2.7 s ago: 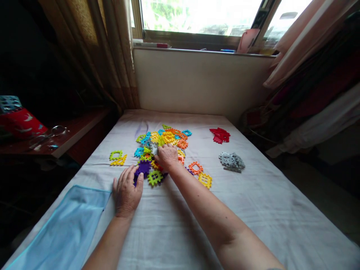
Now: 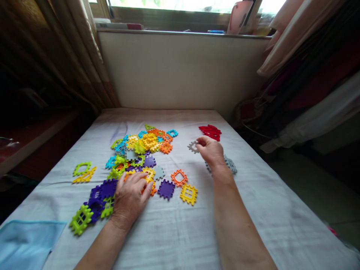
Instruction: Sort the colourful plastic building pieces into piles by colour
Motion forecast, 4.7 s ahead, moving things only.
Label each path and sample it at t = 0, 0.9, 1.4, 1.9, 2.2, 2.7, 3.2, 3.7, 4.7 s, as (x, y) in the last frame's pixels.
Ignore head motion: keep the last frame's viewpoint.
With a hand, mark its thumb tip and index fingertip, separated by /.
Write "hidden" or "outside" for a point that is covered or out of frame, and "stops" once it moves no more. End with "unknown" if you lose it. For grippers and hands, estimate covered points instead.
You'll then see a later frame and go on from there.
solid grey square piece: (159, 173) (159, 173) (157, 173) (160, 173) (190, 158) (220, 159) hidden hidden hidden
solid grey square piece: (131, 155) (131, 155) (131, 155) (131, 155) (131, 155) (131, 155) (131, 155) (139, 158) (159, 166)
left hand: (151, 183)/(148, 189) (144, 181)/(145, 177) (144, 181)/(145, 176) (144, 181)/(144, 176) (144, 181)/(145, 176) (144, 181)/(145, 177) (144, 179)/(145, 177) (128, 158)/(122, 156) (153, 168)/(153, 167)
right hand: (195, 146)/(193, 144) (173, 165)/(169, 161) (159, 179)/(157, 169) (160, 180)/(162, 169) (186, 158)/(183, 159) (229, 154)/(225, 154) (195, 153)/(193, 153) (180, 164)/(179, 167) (164, 168)/(161, 169)

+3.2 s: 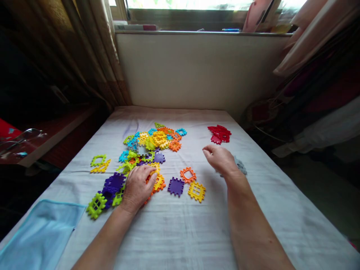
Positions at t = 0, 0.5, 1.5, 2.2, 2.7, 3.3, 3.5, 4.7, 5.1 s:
solid grey square piece: (142, 150) (150, 153) (170, 162) (227, 150) hidden hidden hidden hidden hidden
left hand: (155, 174)/(156, 172) (140, 153)/(135, 151) (164, 163)/(164, 162) (144, 160)/(142, 155) (144, 161)/(142, 155) (137, 159)/(136, 155) (135, 157)/(135, 152) (168, 173)/(173, 168) (170, 174)/(173, 173)
right hand: (205, 151)/(202, 152) (189, 162)/(188, 164) (175, 164)/(172, 165) (234, 150)/(228, 147) unknown

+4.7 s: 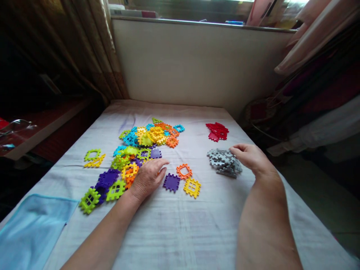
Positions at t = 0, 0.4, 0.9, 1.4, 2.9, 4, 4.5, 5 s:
pile of grey pieces: (224, 162) (224, 162) (220, 162) (220, 160) (187, 127) (193, 129) stops
heap of mixed colour pieces: (142, 154) (142, 154) (142, 154) (142, 154) (142, 154) (140, 157) (136, 162) (145, 166)
left hand: (164, 169)/(169, 164) (165, 170)/(168, 169) (167, 172)/(168, 173) (166, 171)/(167, 173) (166, 170)/(168, 172) (145, 155)/(147, 149) (127, 153)/(120, 145) unknown
right hand: (230, 150)/(228, 153) (235, 152)/(233, 153) (218, 149)/(221, 145) (223, 153)/(232, 144) (182, 129)/(188, 119) (154, 136)/(157, 133) (132, 135)/(137, 131) (158, 154)/(156, 151)

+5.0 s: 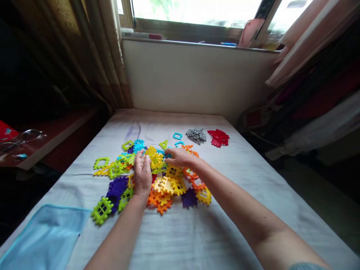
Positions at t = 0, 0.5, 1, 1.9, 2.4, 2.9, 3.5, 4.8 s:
yellow window piece: hidden hidden hidden (198, 200) (217, 180) (216, 182) (219, 186) (219, 186)
yellow open frame piece: hidden hidden hidden hidden (188, 197) (188, 197) (189, 198) (225, 182)
heap of mixed colour pieces: (154, 173) (163, 174) (160, 177) stops
right hand: (167, 160)/(163, 157) (202, 178)/(200, 169) (210, 190)/(203, 183) (200, 210)/(197, 194) (213, 183)/(212, 172) (213, 183)/(213, 174) (187, 214)/(189, 195) (225, 184)/(225, 178)

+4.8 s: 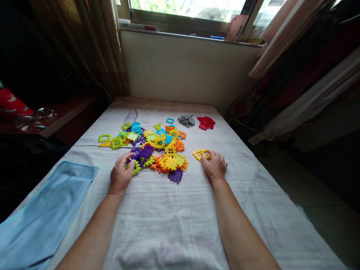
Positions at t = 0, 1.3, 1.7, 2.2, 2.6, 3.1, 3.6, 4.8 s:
solid yellow square piece: (172, 163) (180, 156) (198, 151) stops
yellow lattice piece: hidden (166, 163) (166, 163) (166, 163) (166, 163) (166, 163) (168, 160) (204, 152)
right hand: (204, 156)/(206, 152) (180, 162)/(181, 152) (197, 154)/(201, 149) (196, 156)/(199, 150) (195, 156)/(196, 150) (164, 169)/(168, 159) (169, 165)/(170, 157) (198, 155)/(197, 151)

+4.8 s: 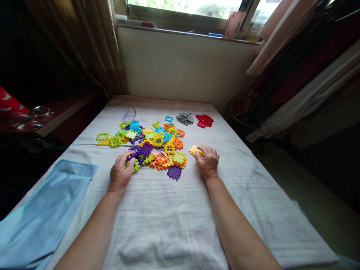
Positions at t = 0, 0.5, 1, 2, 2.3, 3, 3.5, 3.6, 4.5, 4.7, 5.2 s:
yellow square piece: (182, 161) (179, 161) (181, 161) (196, 149) (199, 149) (199, 149) (199, 149) (199, 149) hidden hidden hidden
yellow toothed piece: hidden (160, 171) (160, 171) (160, 171) (160, 171) (164, 165) (162, 162) (164, 161) (204, 146) stops
right hand: (197, 152)/(196, 148) (179, 160)/(174, 156) (181, 167)/(180, 159) (196, 151)/(197, 145) (171, 164)/(169, 157) (171, 163)/(171, 157) (168, 165)/(167, 164) (168, 163)/(166, 164) (212, 148)/(210, 151) (213, 148)/(211, 151) (173, 153)/(177, 149)

